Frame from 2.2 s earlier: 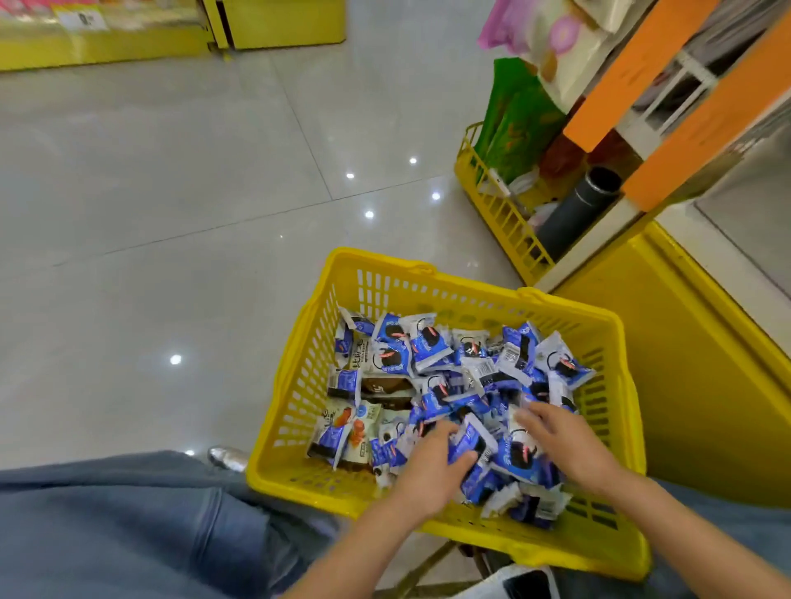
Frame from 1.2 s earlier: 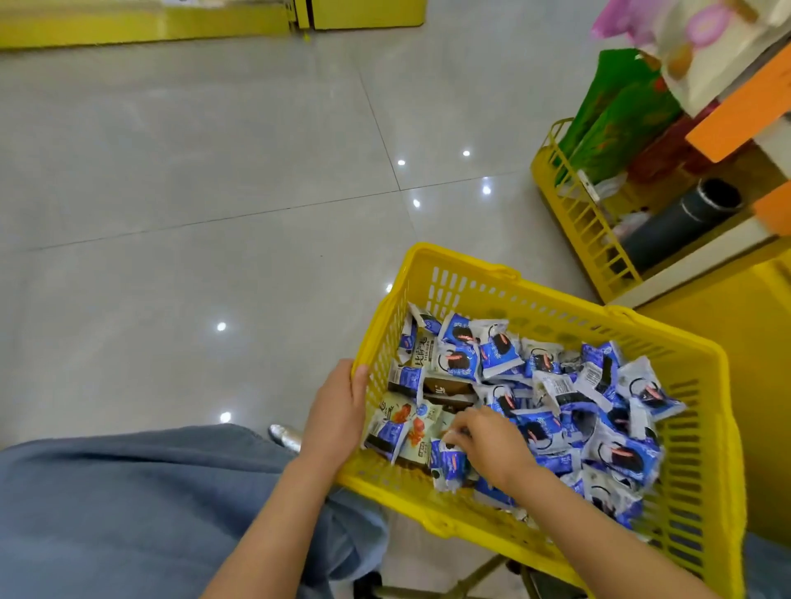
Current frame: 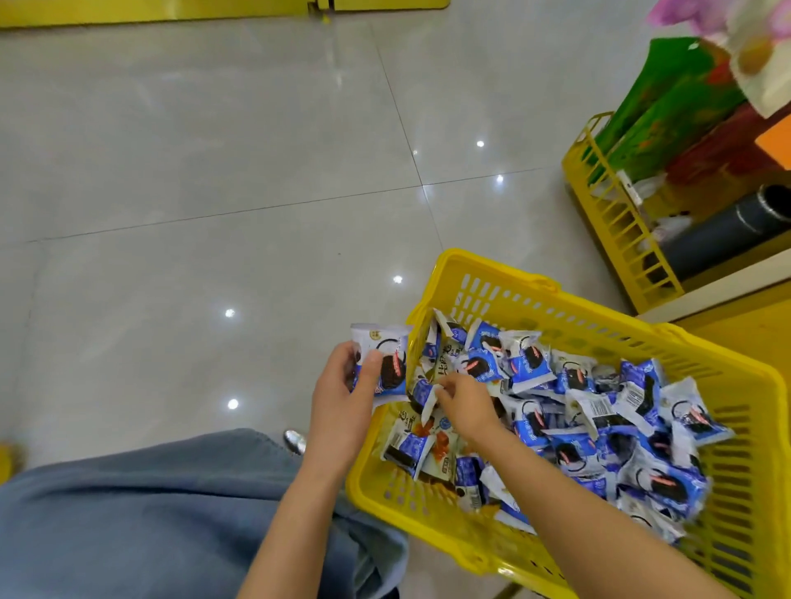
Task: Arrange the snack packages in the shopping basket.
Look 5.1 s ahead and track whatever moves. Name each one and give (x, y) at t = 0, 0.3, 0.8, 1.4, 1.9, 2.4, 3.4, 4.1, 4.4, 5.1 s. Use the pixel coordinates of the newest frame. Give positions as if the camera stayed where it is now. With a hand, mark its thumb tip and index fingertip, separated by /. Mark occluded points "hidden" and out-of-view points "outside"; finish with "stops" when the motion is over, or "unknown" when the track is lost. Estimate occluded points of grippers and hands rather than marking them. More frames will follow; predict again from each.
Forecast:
blue and white cookie packet: (381, 362) (400, 371) (427, 411) (365, 341) (475, 387) hidden hidden hidden hidden hidden
blue and white cookie packet: (425, 395) (477, 378) (448, 377) (400, 374) (496, 438) (637, 505) hidden hidden hidden hidden
blue and white cookie packet: (408, 447) (408, 447) (408, 447) (402, 448) (543, 427) (697, 501) hidden hidden hidden hidden
blue and white cookie packet: (451, 330) (451, 330) (451, 330) (451, 330) (451, 330) (451, 330) (448, 319) (428, 363) (399, 351) (432, 411)
blue and white cookie packet: (480, 366) (480, 366) (480, 366) (480, 366) (480, 366) (480, 366) (480, 366) (480, 366) (466, 392) (477, 388)
left hand: (377, 348)/(372, 366) (389, 356)/(396, 367) (415, 361)/(432, 363) (397, 351)/(382, 327) (503, 397)/(477, 378) (637, 489)/(612, 438) (406, 359)/(405, 370) (436, 360)/(436, 342) (406, 344)/(405, 334) (441, 393)/(453, 394)
right hand: (437, 381)/(437, 381) (489, 361)/(481, 367) (484, 365)/(476, 374) (408, 438)/(416, 428) (541, 423)/(540, 402) (706, 495)/(699, 463) (448, 316)/(452, 311) (467, 328)/(459, 328) (469, 399)/(475, 371) (486, 394)/(493, 379)

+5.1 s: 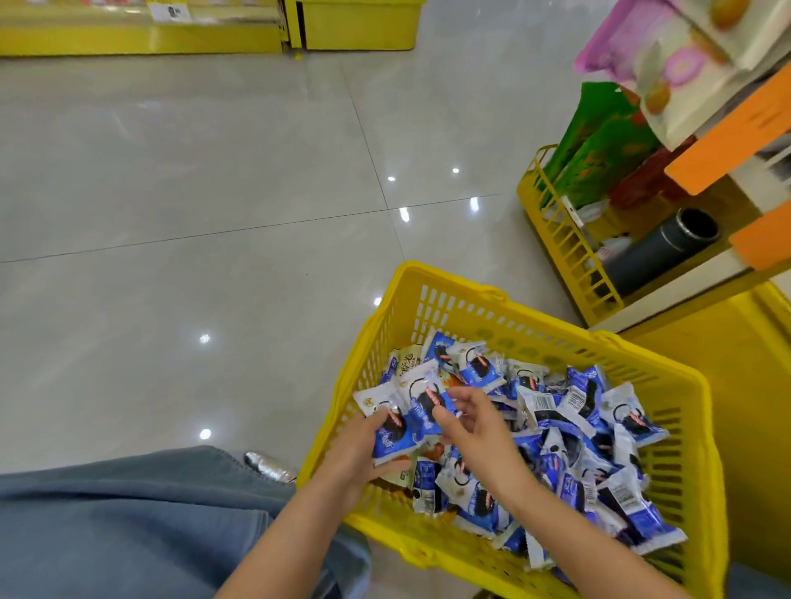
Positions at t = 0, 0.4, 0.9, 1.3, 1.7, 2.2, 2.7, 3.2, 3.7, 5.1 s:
blue and white cookie packet: (387, 422) (395, 414) (432, 404) (599, 417) hidden hidden hidden hidden hidden hidden
blue and white cookie packet: (426, 398) (480, 373) (479, 368) (633, 419) hidden hidden hidden hidden hidden hidden
blue and white cookie packet: (391, 368) (391, 368) (391, 368) (391, 368) (391, 368) (391, 368) (384, 379) (401, 360) (510, 443) hidden
blue and white cookie packet: (441, 350) (441, 350) (441, 350) (441, 350) (441, 350) (441, 350) (441, 350) (441, 350) (441, 350) (415, 351)
left hand: (394, 404)/(407, 405) (419, 403)/(406, 392) (458, 386)/(422, 377) (636, 429)/(571, 383) (383, 353)/(377, 329) (363, 357)/(367, 375) (360, 356)/(365, 368) (356, 357)/(355, 349) (507, 445)/(504, 431) (364, 362)/(356, 372)
right hand: (434, 402)/(442, 388) (476, 368)/(490, 353) (469, 357)/(485, 342) (636, 408)/(642, 401) (483, 386)/(493, 351) (398, 352)/(399, 342) (386, 360)/(395, 358) (410, 346)/(410, 350) (509, 427)/(508, 401) (409, 366)/(419, 342)

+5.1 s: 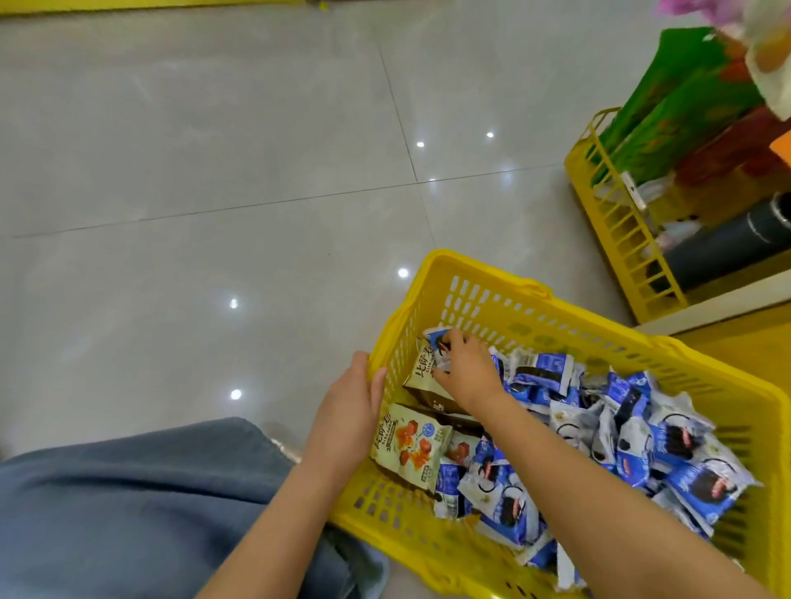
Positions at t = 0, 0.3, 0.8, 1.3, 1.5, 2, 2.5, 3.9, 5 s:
blue and white cookie packet: (441, 346) (485, 355) hidden hidden hidden hidden hidden hidden hidden
blue and white cookie packet: (498, 388) (498, 388) (498, 388) (491, 378) (506, 375) (531, 477) hidden hidden hidden
blue and white cookie packet: (449, 490) (449, 490) (449, 490) (449, 490) (449, 490) (455, 492) (462, 495) (545, 408) hidden
blue and white cookie packet: (709, 482) (709, 482) (709, 482) (709, 482) (709, 482) (709, 482) (709, 452) (614, 424) (634, 432)
left hand: (387, 365)/(378, 374) (386, 365)/(377, 373) (387, 364)/(377, 376) (387, 364)/(379, 371) (386, 364)/(380, 371) (535, 489)/(538, 454) (493, 471)/(479, 444) (540, 416)/(543, 405) (484, 438)/(482, 413)
right hand: (434, 362)/(447, 336) (472, 370)/(484, 339) (554, 407)/(566, 367) (475, 372)/(498, 361) (494, 373)/(512, 350) (522, 455)/(520, 439) (711, 430)/(726, 408) (649, 426)/(664, 404) (531, 464)/(530, 415)

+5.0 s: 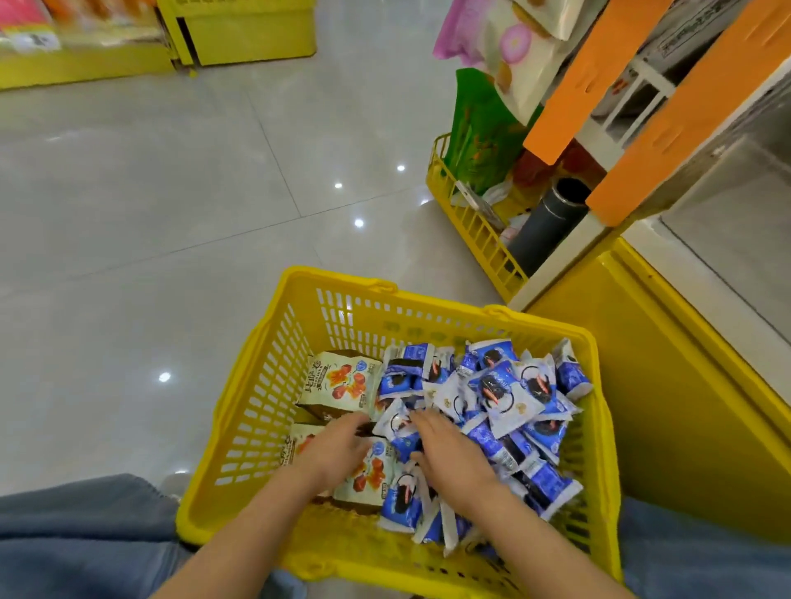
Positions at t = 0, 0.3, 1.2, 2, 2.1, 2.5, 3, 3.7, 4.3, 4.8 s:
left hand: (372, 434)/(372, 411) (402, 430)/(392, 404) (485, 496)/(490, 473) (250, 373)/(237, 354) (257, 370)/(251, 374) (258, 362)/(251, 373) (258, 360)/(251, 370) (258, 362)/(252, 371) (259, 361)/(251, 370) (308, 377)/(312, 352)
right hand: (409, 444)/(405, 400) (416, 446)/(411, 420) (518, 486)/(523, 494) (423, 409)/(416, 373) (409, 385)/(405, 352) (391, 391)/(401, 344) (361, 409)/(361, 376) (367, 421)/(385, 349) (369, 396)/(377, 359) (496, 420)/(503, 375)

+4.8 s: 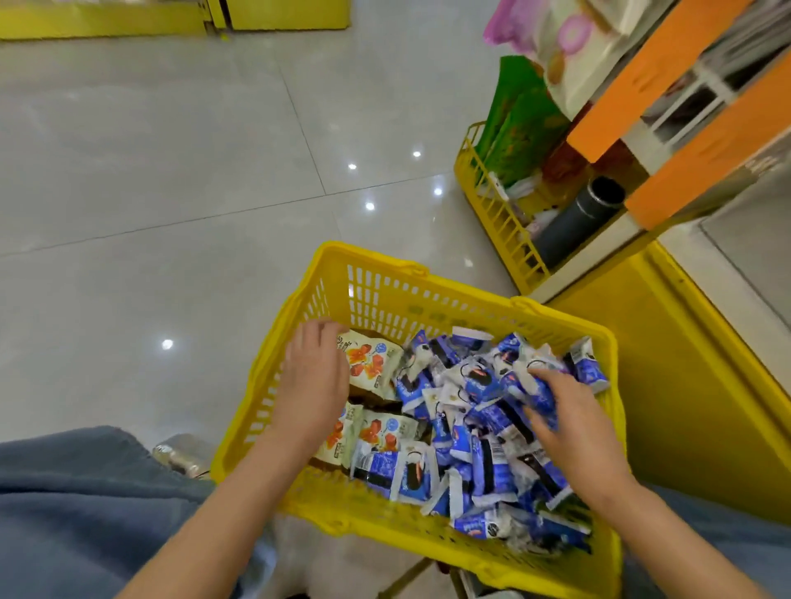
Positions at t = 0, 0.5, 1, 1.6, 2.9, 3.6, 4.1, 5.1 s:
beige pizza roll snack bag: (384, 436) (384, 436) (384, 436) (384, 436) (368, 433) (327, 410) (324, 421) (324, 421)
left hand: (338, 350)/(342, 327) (488, 367)/(454, 362) (500, 391)/(486, 386) (510, 444)/(511, 414) (283, 333)/(279, 335) (282, 332)/(278, 341) (283, 330)/(283, 338) (317, 329)/(321, 310)
right hand: (516, 407)/(526, 365) (510, 387)/(545, 357) (492, 413)/(526, 370) (506, 458)/(536, 390) (393, 408)/(387, 413) (342, 422)/(344, 425) (390, 344)/(414, 323) (432, 387)/(438, 358)

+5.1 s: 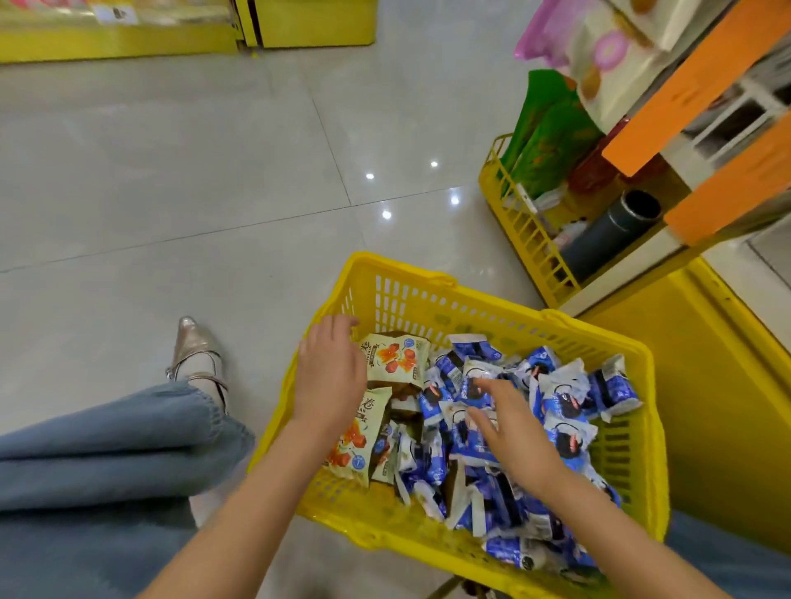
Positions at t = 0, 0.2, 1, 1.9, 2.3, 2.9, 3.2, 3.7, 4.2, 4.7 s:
beige pizza roll snack bag: hidden hidden hidden hidden hidden (467, 382) (481, 367) (405, 399) (402, 369) (375, 353)
left hand: (352, 340)/(355, 322) (415, 371)/(417, 366) (441, 383)/(442, 384) (329, 314)/(318, 291) (327, 308)/(328, 308) (327, 307)/(328, 312) (327, 314)/(326, 295) (405, 385)/(400, 378) (322, 338)/(306, 312) (306, 344)/(305, 368)
right hand: (465, 402)/(470, 373) (463, 378)/(488, 348) (459, 392)/(471, 365) (486, 356)/(486, 363) (481, 368)/(493, 367) (483, 364)/(480, 364) (493, 349)/(500, 352) (441, 425)/(462, 440) (405, 359)/(419, 351) (386, 345)/(397, 341)

